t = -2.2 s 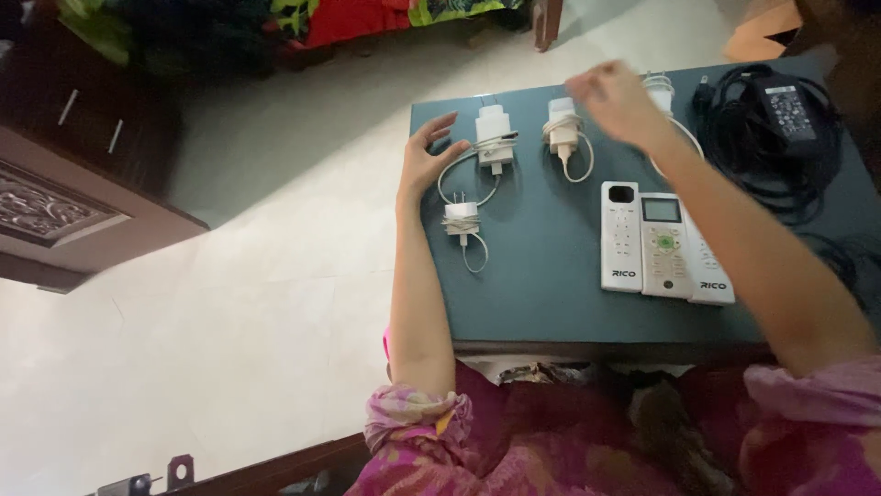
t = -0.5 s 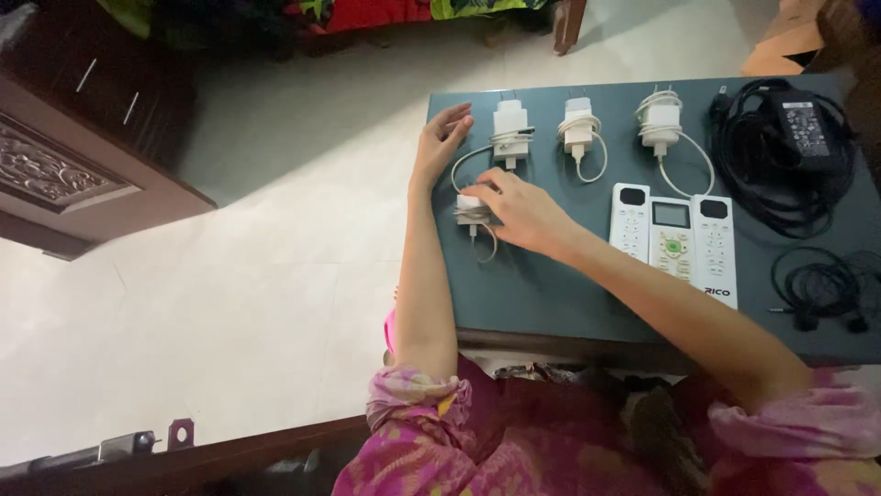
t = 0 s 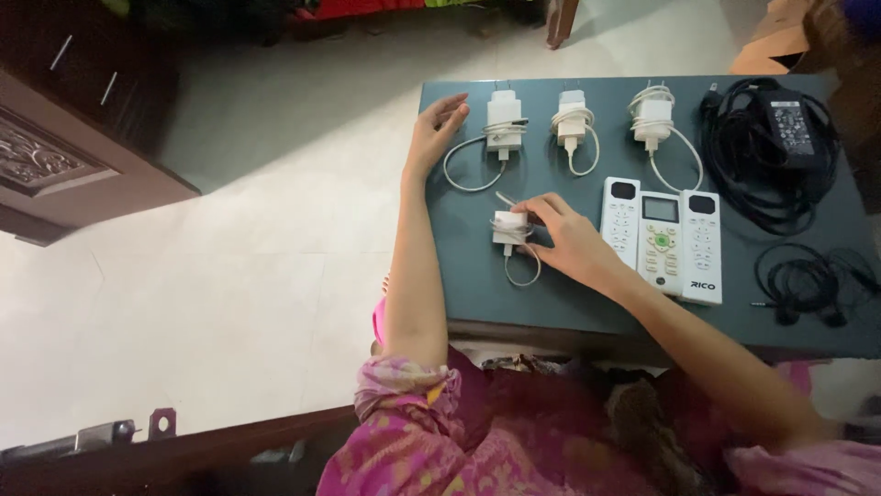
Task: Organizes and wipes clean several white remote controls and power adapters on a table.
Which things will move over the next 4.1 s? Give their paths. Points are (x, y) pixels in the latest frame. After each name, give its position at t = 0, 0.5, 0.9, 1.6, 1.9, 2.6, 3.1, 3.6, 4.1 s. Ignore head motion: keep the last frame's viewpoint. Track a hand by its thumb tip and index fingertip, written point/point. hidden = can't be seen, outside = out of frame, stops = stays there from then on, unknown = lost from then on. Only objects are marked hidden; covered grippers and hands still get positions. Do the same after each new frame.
small white charger with wrapped cable: (509, 227) (509, 229) (508, 226) (536, 244) (489, 203) (583, 281) (559, 281) (511, 262) (533, 304)
left hand: (466, 107)/(465, 94) (505, 254)/(495, 210) (505, 247)/(495, 207) (533, 273)/(530, 217) (497, 235)/(472, 189) (573, 309)/(577, 256) (568, 303)/(556, 252) (531, 287)/(504, 238) (550, 320)/(530, 277)
right hand: (518, 251)/(514, 212) (521, 256)/(519, 213) (549, 222)/(545, 198) (568, 230)/(550, 204) (575, 236)/(570, 219) (557, 233)/(547, 222) (563, 240)/(553, 240) (649, 263)/(638, 229) (686, 224)/(694, 190)

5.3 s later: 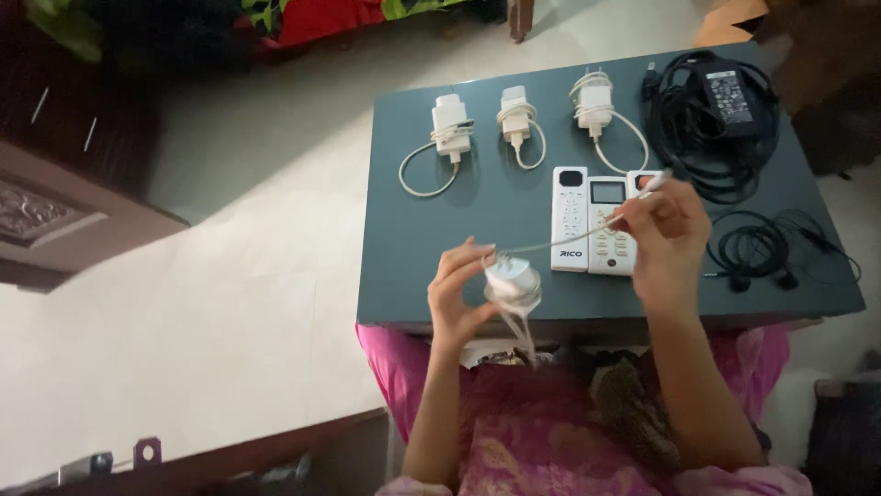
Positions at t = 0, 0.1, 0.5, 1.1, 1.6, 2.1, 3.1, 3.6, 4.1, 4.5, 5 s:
small white charger with wrapped cable: (512, 282) (524, 271) (548, 239) (578, 221) (580, 228) (572, 235) (577, 170) (538, 145) (535, 143) (474, 108) (527, 154)
left hand: (520, 302)/(496, 257) (525, 295)/(505, 248) (538, 261)/(528, 215) (549, 250)/(544, 226) (552, 239)/(538, 212) (573, 266)/(554, 214) (562, 200)/(565, 142) (529, 171)/(507, 113) (526, 171)/(523, 130) (478, 131)/(458, 100) (526, 180)/(519, 119)
right hand: (628, 205)/(640, 185) (624, 195)/(638, 167) (558, 284)/(562, 216) (578, 248)/(591, 204) (572, 254)/(589, 212) (558, 260)/(586, 222) (581, 185)/(585, 126) (530, 169)/(532, 110) (534, 158)/(534, 116) (553, 142)/(545, 128) (520, 175)/(518, 162)

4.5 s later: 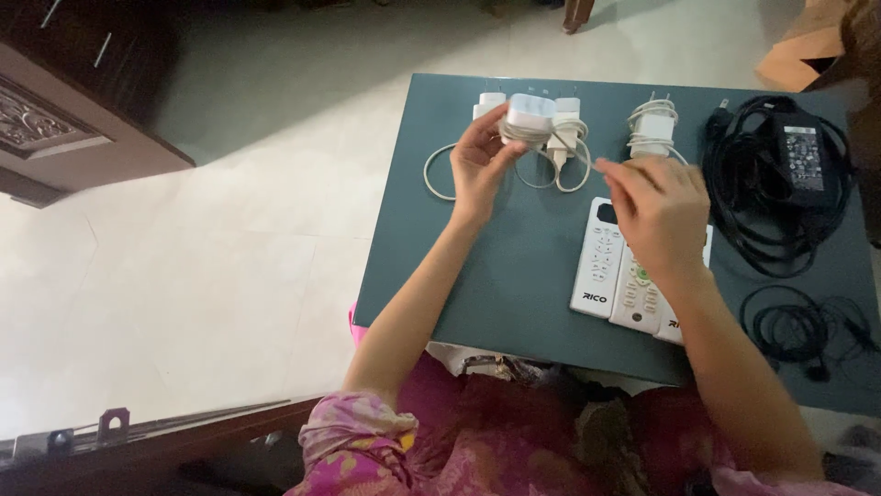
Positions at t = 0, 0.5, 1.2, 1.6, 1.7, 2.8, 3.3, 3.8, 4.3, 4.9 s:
small white charger with wrapped cable: (527, 120) (579, 189) (589, 204) (595, 191) (596, 187) (575, 205) (568, 200) (561, 195) (564, 206) (558, 187)
dark brown wooden door: (158, 449) (158, 449) (62, 426) (120, 326) stops
left hand: (527, 147)/(510, 106) (570, 215)/(579, 148) (78, 347)/outside (542, 203)/(536, 163) (575, 216)/(584, 163) (563, 227)/(565, 178) (566, 230)/(565, 178) (561, 223)/(561, 175) (559, 227)/(563, 183) (545, 196)/(551, 173)
right hand: (609, 179)/(604, 163) (566, 211)/(568, 196) (616, 200)/(610, 189) (597, 193)/(598, 179) (594, 190)/(594, 177) (595, 191)/(572, 178) (580, 205)/(578, 166) (568, 215)/(581, 159) (587, 197)/(570, 178) (587, 201)/(575, 172)

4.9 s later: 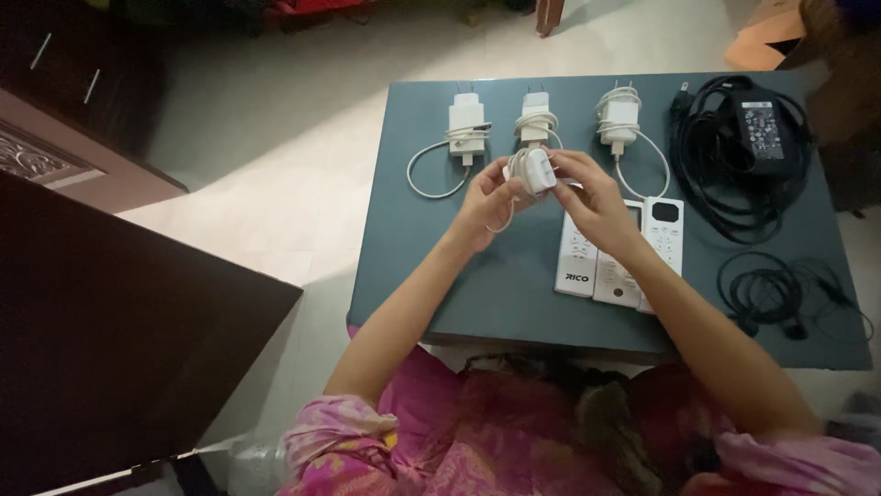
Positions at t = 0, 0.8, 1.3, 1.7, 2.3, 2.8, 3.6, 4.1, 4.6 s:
small white charger with wrapped cable: (531, 172) (532, 176) (529, 181) (505, 173) (518, 197) (533, 188) stops
left hand: (520, 182)/(526, 161) (524, 180)/(531, 166) (505, 170)/(534, 166) (486, 160)/(519, 159) (512, 181)/(541, 199) (521, 175)/(554, 171) (507, 166)/(548, 183) (521, 175)/(554, 188) (514, 172)/(550, 191)
right hand: (557, 183)/(544, 155) (535, 205)/(542, 152) (534, 209)/(539, 153) (542, 197)/(535, 157) (538, 213)/(531, 192) (547, 198)/(553, 186) (545, 194)/(543, 183) (548, 193)/(552, 183) (546, 198)/(545, 188)

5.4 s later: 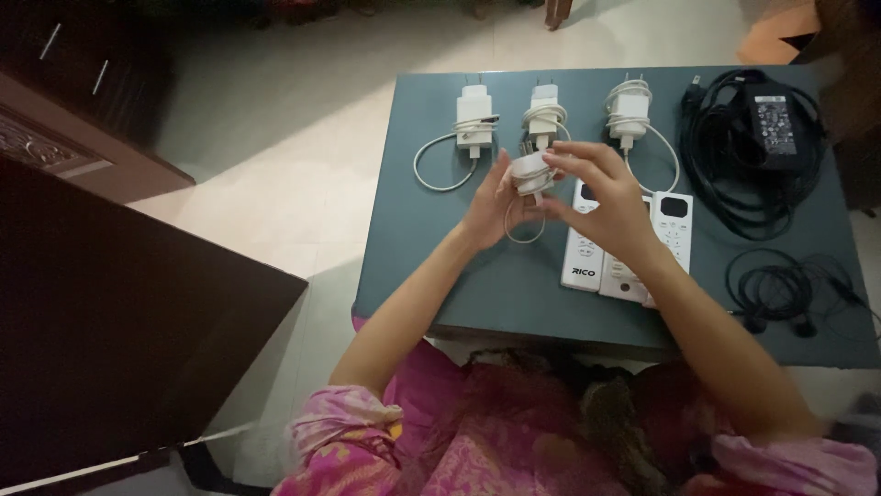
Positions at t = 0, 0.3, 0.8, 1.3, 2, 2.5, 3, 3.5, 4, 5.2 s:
small white charger with wrapped cable: (531, 174) (546, 182) (547, 170) (472, 202) (461, 218) stops
left hand: (498, 153)/(549, 160) (508, 160)/(551, 164) (519, 193)/(536, 141) (465, 221)/(463, 183) (453, 245)/(453, 199) (455, 246)/(450, 197) (459, 251)/(446, 183) (605, 275)/(581, 216) (616, 259)/(583, 216) (614, 255)/(577, 206)
right hand: (543, 206)/(548, 161) (545, 212)/(541, 156) (553, 203)/(565, 151) (540, 198)/(544, 150) (545, 187)/(545, 153) (543, 186)/(543, 155) (620, 149)/(599, 132) (618, 286)/(673, 245) (675, 243)/(675, 225) (670, 233)/(673, 221)

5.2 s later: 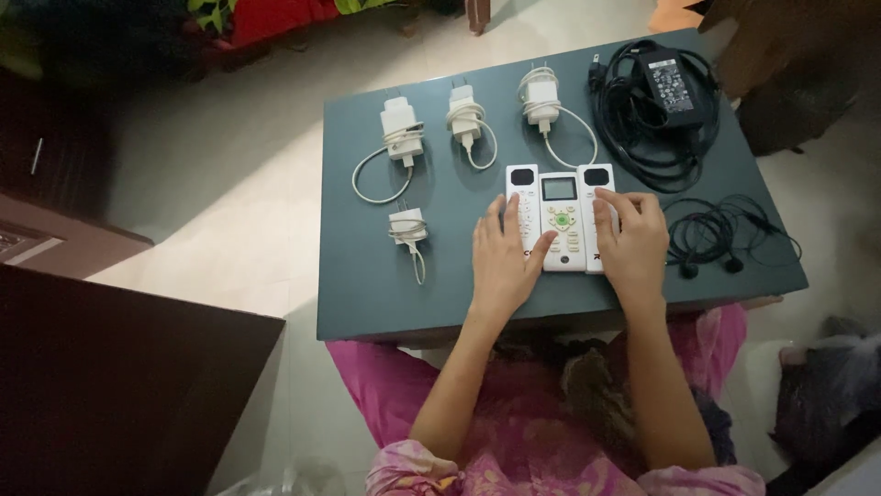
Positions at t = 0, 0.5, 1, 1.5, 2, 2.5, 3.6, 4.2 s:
white RICO remote control: (523, 214) (523, 214) (521, 220) (521, 221) (521, 218) (522, 200) (441, 196) (443, 251)
white RICO remote control: (599, 216) (599, 216) (596, 222) (621, 211) (654, 204) (638, 212) (549, 219) (488, 235)
left hand: (553, 234)/(511, 196) (555, 199)/(503, 153) (539, 197)/(499, 179) (539, 200)/(508, 169) (540, 196)/(510, 165) (513, 166)/(517, 153) (419, 163)/(425, 132) (420, 216)/(430, 200)
right hand: (597, 204)/(599, 192) (589, 210)/(594, 193) (582, 215)/(609, 182) (613, 206)/(621, 176) (676, 185)/(649, 172) (643, 195)/(632, 187) (528, 237)/(553, 171) (474, 241)/(505, 208)

